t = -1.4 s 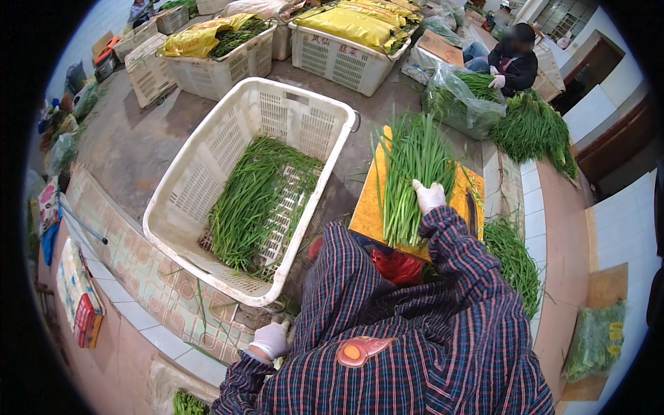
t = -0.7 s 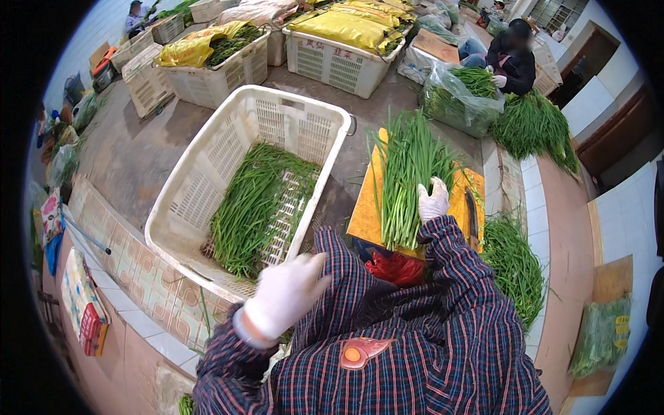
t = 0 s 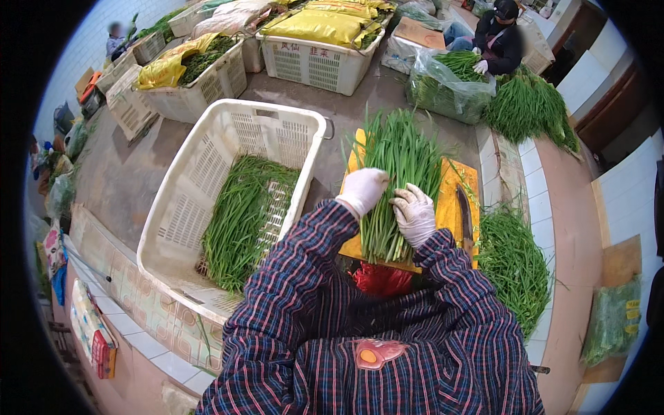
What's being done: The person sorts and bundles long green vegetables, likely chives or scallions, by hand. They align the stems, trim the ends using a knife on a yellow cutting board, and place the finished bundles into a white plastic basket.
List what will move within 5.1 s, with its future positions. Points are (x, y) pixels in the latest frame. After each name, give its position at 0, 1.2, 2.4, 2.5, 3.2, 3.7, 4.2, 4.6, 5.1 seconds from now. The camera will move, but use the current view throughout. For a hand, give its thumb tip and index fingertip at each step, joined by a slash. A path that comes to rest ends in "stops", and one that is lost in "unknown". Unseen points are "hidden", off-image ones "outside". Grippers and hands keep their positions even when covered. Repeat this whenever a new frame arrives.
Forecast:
bunch of long green chives: (232, 225) (232, 225) (232, 225) (232, 225) (232, 225) (235, 235) (243, 233) (244, 233) (249, 230)
left hand: (387, 182)/(384, 181) (364, 227)/(363, 232) (207, 251)/(206, 251) (209, 255)/(208, 254) (210, 253)/(212, 248) (223, 269)/(218, 268) (247, 272)/(232, 266) (255, 264)/(241, 265) (256, 260)/(233, 258)
right hand: (395, 208)/(393, 201) (393, 210)/(385, 203) (363, 289)/(347, 285) (362, 293)/(347, 289) (340, 282)/(334, 281) (345, 284)/(337, 284) (336, 284)/(328, 284) (319, 272)/(313, 277) (250, 257)/(243, 251)

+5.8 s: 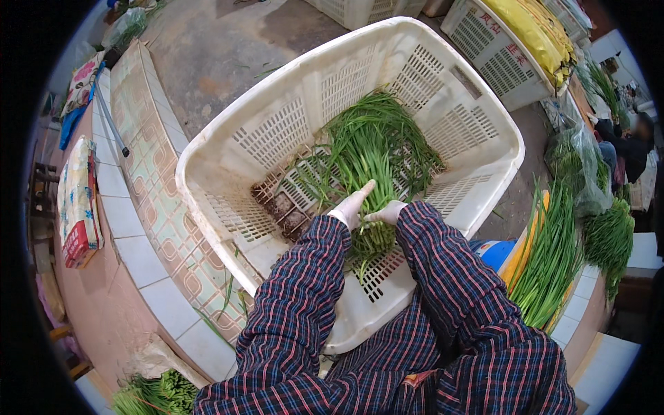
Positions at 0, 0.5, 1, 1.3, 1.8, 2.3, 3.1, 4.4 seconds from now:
bunch of long green chives: (370, 174) (374, 184) (375, 177) (373, 177) (383, 178) (382, 180) (440, 135) (588, 317)
left hand: (373, 180)/(364, 190) (337, 186)/(319, 191) (383, 203)/(383, 208) (381, 216)/(384, 216) (376, 216)/(381, 216) (387, 218)/(391, 219) (347, 247)/(336, 238) (619, 351)/(632, 306)
right hand: (363, 221)/(387, 214) (382, 220)/(395, 214) (385, 222)/(399, 212) (383, 223)/(399, 217) (396, 215)/(410, 210) (398, 216)/(414, 206) (500, 151)/(500, 141) (513, 413)/(525, 388)

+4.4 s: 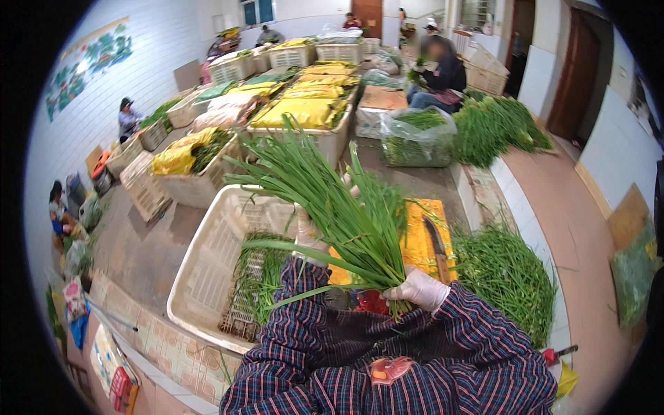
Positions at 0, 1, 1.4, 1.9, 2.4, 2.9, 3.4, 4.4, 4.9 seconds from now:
bunch of long green chives: (337, 213) (484, 210) (498, 202) (487, 210) (478, 205) (458, 201) (494, 202) (461, 190) (465, 200)
left hand: (296, 202)/(334, 174) (489, 186)/(493, 189) (509, 194)/(511, 190) (493, 182)/(496, 181) (482, 171)/(480, 179) (456, 160)/(451, 170) (500, 164)/(495, 176) (462, 156)/(461, 164) (472, 169)/(472, 175)
right hand: (384, 297)/(379, 278) (476, 306)/(505, 253) (494, 260)/(523, 236) (534, 258)/(529, 246) (561, 265)/(543, 278) (553, 292)/(540, 307) (511, 236)/(500, 240) (524, 294)/(528, 289) (513, 264)/(516, 262)

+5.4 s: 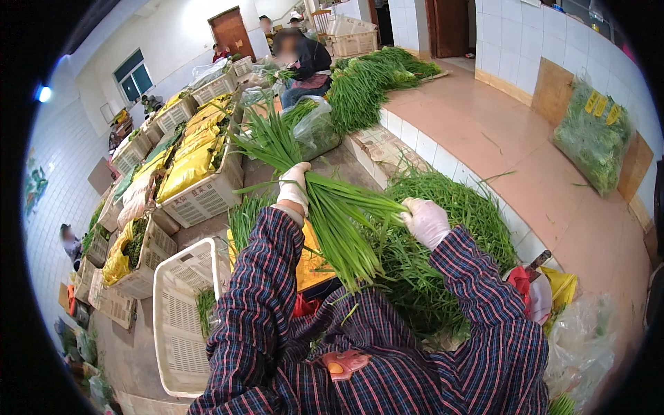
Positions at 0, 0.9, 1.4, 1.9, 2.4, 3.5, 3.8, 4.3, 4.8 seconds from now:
left hand: (303, 163)/(307, 169) (296, 165)/(301, 169) (283, 164)/(290, 168) (281, 164)/(285, 168) (297, 176)/(306, 180) (278, 174)/(293, 172) (280, 180)/(292, 189) (282, 179)/(295, 182) (284, 181)/(298, 178)
right hand: (403, 215)/(406, 211) (380, 216)/(387, 210) (396, 244)/(412, 219) (399, 252)/(420, 228) (396, 189)/(392, 187) (389, 227)/(384, 218) (396, 225)/(391, 217) (373, 215)/(376, 220) (364, 205)/(364, 215)

